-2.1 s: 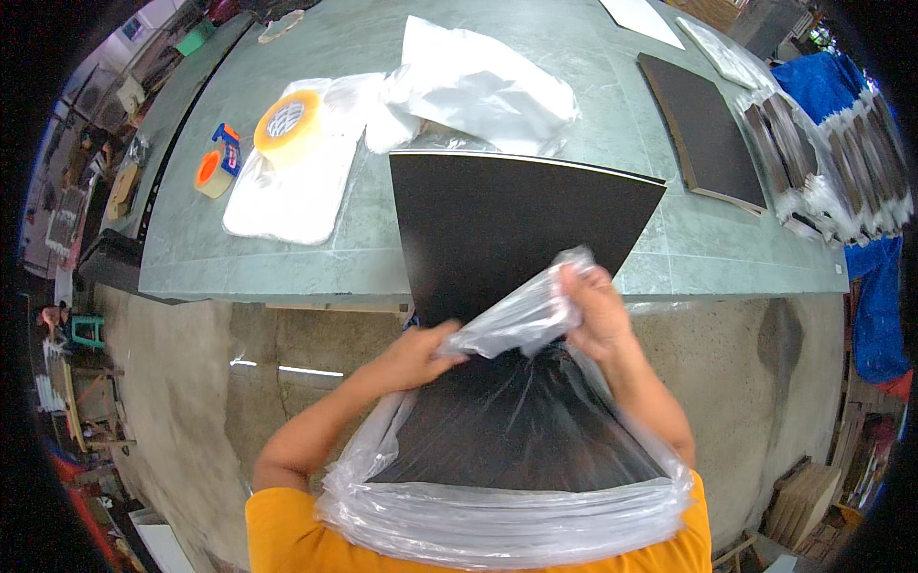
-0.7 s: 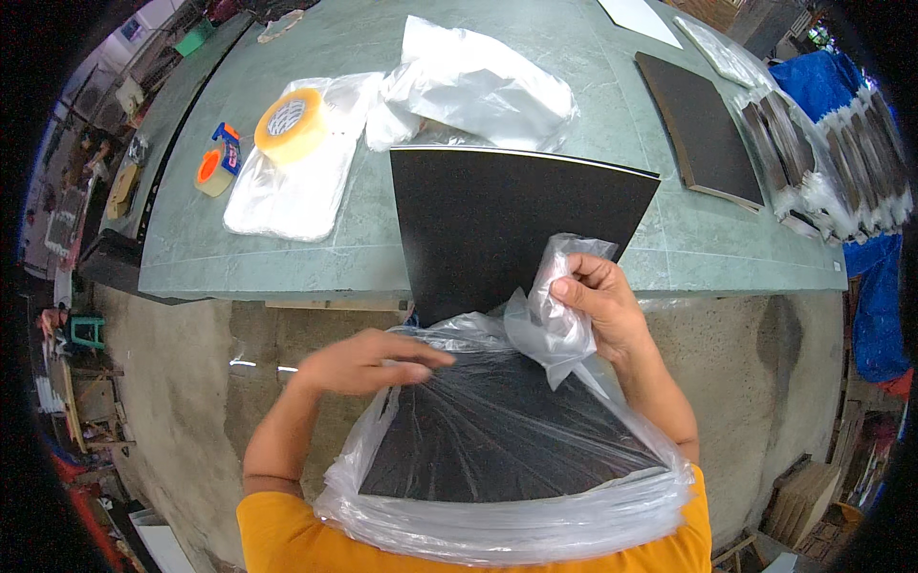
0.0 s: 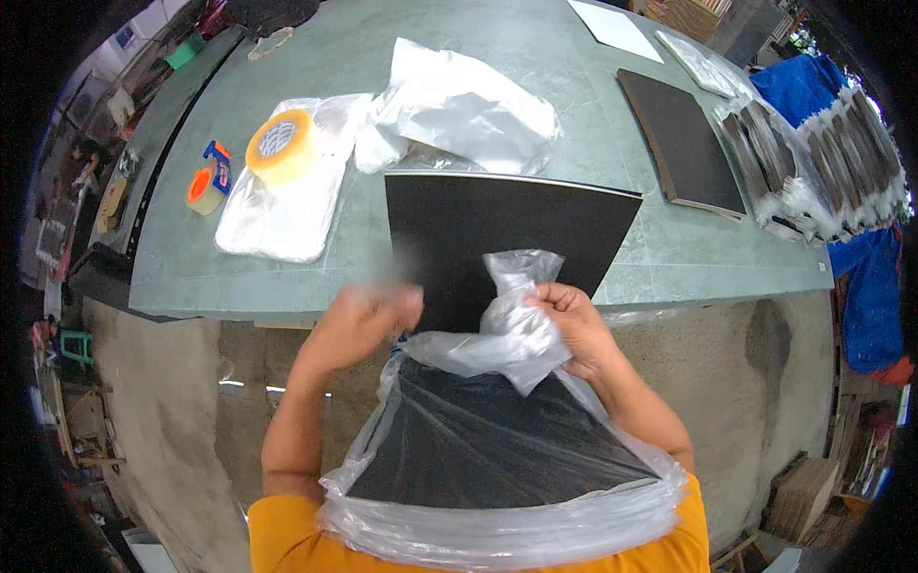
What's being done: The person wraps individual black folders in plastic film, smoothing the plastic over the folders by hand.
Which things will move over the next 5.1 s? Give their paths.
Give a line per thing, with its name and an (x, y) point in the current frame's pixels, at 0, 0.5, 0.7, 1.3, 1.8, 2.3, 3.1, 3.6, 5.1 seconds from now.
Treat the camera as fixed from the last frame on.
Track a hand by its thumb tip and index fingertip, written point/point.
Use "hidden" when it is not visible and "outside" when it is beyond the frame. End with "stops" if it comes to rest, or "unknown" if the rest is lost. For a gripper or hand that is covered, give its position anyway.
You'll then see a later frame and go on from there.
black folder with white reverse: (495, 241) (495, 241) (495, 241) (495, 241) (495, 241) (495, 241) (495, 241) (495, 241) (509, 267)
clear plastic bag: (516, 327) (474, 312) (461, 330) (538, 323) (483, 336) (451, 269) (570, 356) (521, 335) (515, 279)
clear plastic bag: hidden hidden hidden hidden (328, 348) (387, 332) stops
left hand: (416, 314)/(421, 308) (472, 276)/(459, 269) (475, 305)/(470, 295) (529, 315)/(508, 308) (276, 308)/(275, 308) (357, 253)/(349, 254) (462, 360)/(473, 362) (418, 396)/(402, 381) (365, 258)/(384, 200)
right hand: (526, 303)/(519, 299) (500, 405)/(484, 360) (504, 336)/(501, 305) (549, 294)/(530, 293) (563, 317)/(562, 314) (570, 293)/(565, 325) (641, 372)/(604, 403) (629, 289)/(633, 270) (667, 295)/(656, 251)

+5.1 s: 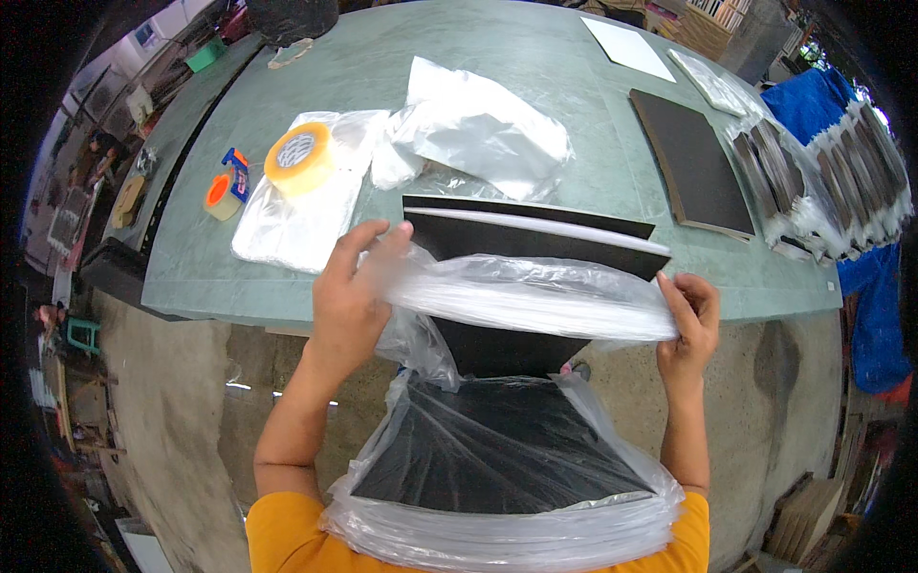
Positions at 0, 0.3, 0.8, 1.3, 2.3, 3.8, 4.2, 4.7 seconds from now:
black folder with white reverse: (519, 286) (513, 302) (513, 298) (526, 345) (507, 466) (515, 451) stops
clear plastic bag: (524, 298) (523, 262) (525, 287) (541, 307) (499, 451) (515, 459) stops
clear plastic bag: (416, 344) (416, 344) (416, 344) (416, 344) (416, 344) (500, 324) (497, 334) (510, 344)
left hand: (384, 271)/(405, 217) (396, 233)/(404, 191) (397, 254)/(401, 213) (379, 286)/(378, 262) (475, 445)/(496, 445) (484, 296)/(477, 290) (485, 294)/(481, 286) (520, 328)/(512, 332)
right hand: (673, 318)/(664, 274) (662, 276)/(662, 234) (674, 296)/(677, 256) (677, 317)/(680, 299) (521, 436)/(497, 410) (561, 347)/(545, 324) (545, 349)/(539, 341) (548, 302)/(540, 317)

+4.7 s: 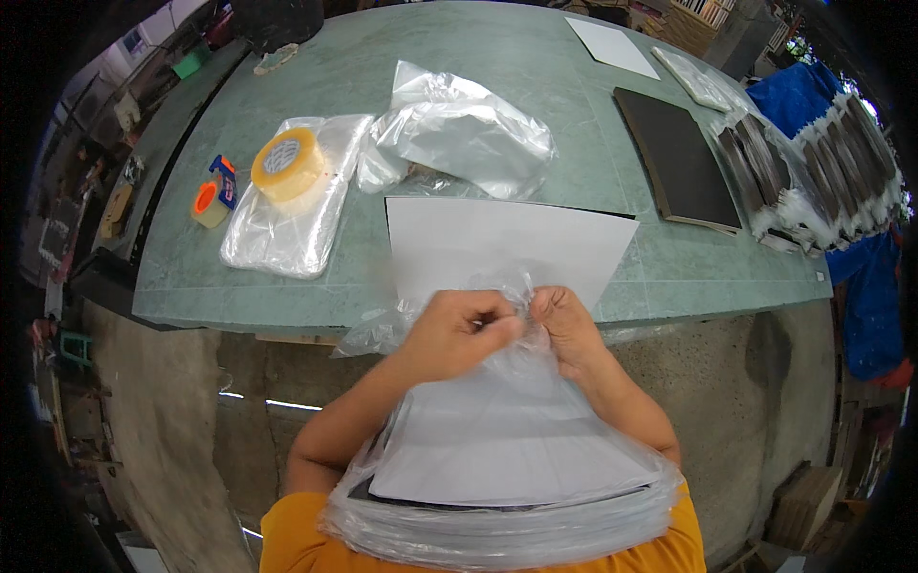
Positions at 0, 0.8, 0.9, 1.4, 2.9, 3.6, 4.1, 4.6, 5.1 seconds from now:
black folder with white reverse: (505, 258) (505, 258) (505, 258) (505, 258) (505, 258) (506, 321) (497, 356) (501, 429) (501, 429)
clear plastic bag: (495, 344) (458, 290) (509, 335) (475, 372) (586, 354) (520, 280) (497, 356) (501, 430) (501, 430)
left hand: (507, 328)/(499, 332) (404, 276)/(397, 262) (501, 359)/(499, 338) (462, 306)/(471, 305) (417, 390)/(413, 381) (347, 278)/(375, 248) (373, 358)/(389, 339) (411, 422)/(432, 417) (371, 354)/(374, 349)
right hand: (533, 301)/(526, 316) (551, 320)/(549, 336) (564, 322)/(559, 316) (532, 445)/(493, 426) (669, 275)/(665, 251) (661, 298)/(659, 268) (589, 356)/(577, 341) (602, 386)/(585, 393) (511, 394)/(500, 384)

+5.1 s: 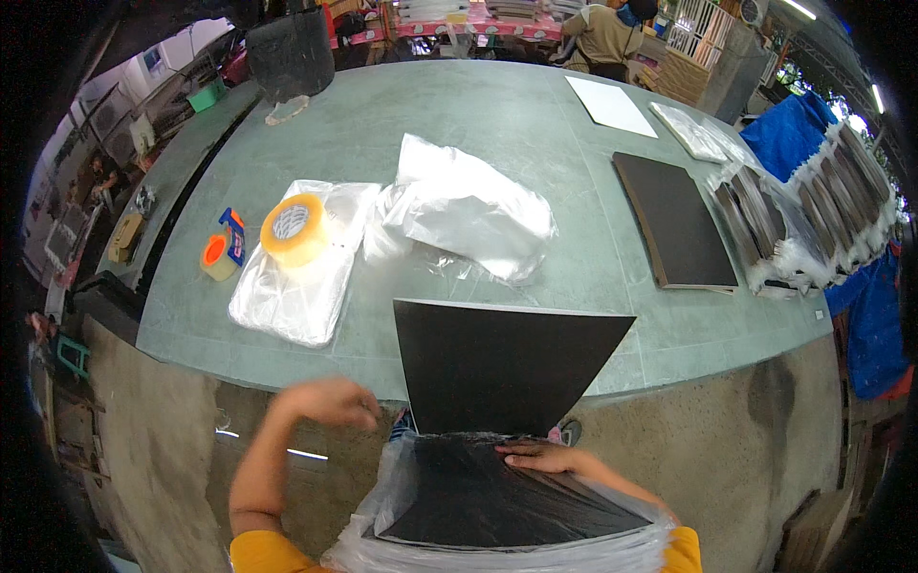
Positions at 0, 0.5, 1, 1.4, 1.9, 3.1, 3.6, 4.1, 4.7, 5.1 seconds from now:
clear plastic bag: (473, 208) (480, 212) (489, 158) (294, 135) (482, 398) (497, 383) (544, 391) (495, 417) (513, 426) (526, 414)
clear plastic bag: hidden hidden hidden hidden hidden hidden (343, 397) (377, 419) stops
left hand: (374, 422)/(377, 417) (485, 226)/(489, 218) (461, 158)/(455, 147) (269, 171)/(289, 150) (462, 342)/(467, 372) (505, 390)/(501, 359) (250, 372)/(256, 368) (509, 381)/(492, 386) (486, 425)/(467, 419) (378, 342)/(380, 344)
right hand: (509, 461)/(499, 450) (506, 455)/(497, 448) (506, 451)/(499, 446) (505, 451)/(497, 446) (527, 453)/(502, 387) (553, 376)/(544, 379) (648, 370)/(637, 355) (533, 428)/(538, 394) (554, 400)/(555, 399) (609, 382)/(595, 392)

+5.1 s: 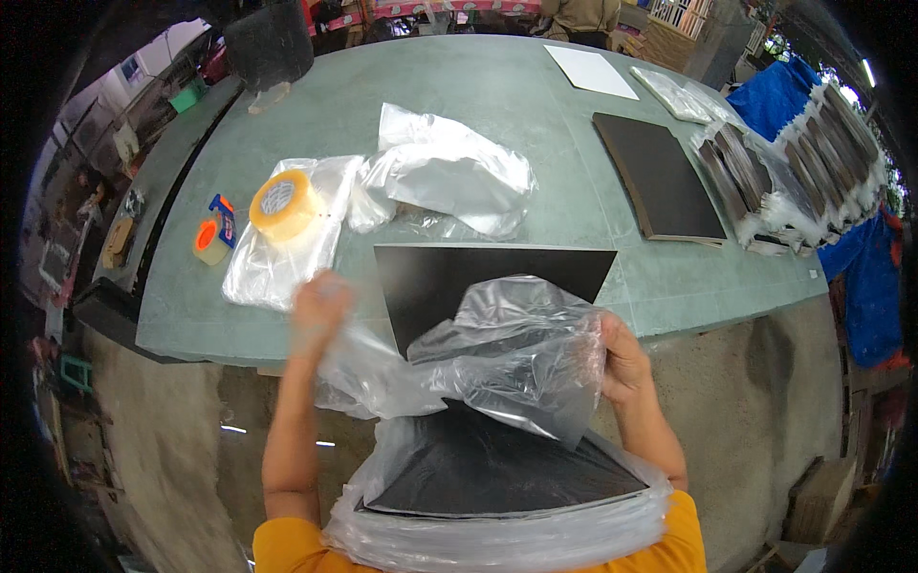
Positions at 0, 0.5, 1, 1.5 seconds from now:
clear plastic bag: (516, 355) (491, 346) (524, 362) (513, 404)
clear plastic bag: (366, 375) (347, 379) (347, 379) hidden
left hand: (369, 296)/(371, 299) (434, 328)/(422, 329) (523, 391)/(518, 379) (410, 403)/(416, 408)
right hand: (597, 321)/(584, 332) (577, 323)/(567, 337) (548, 354)/(540, 326) (558, 429)/(530, 427)

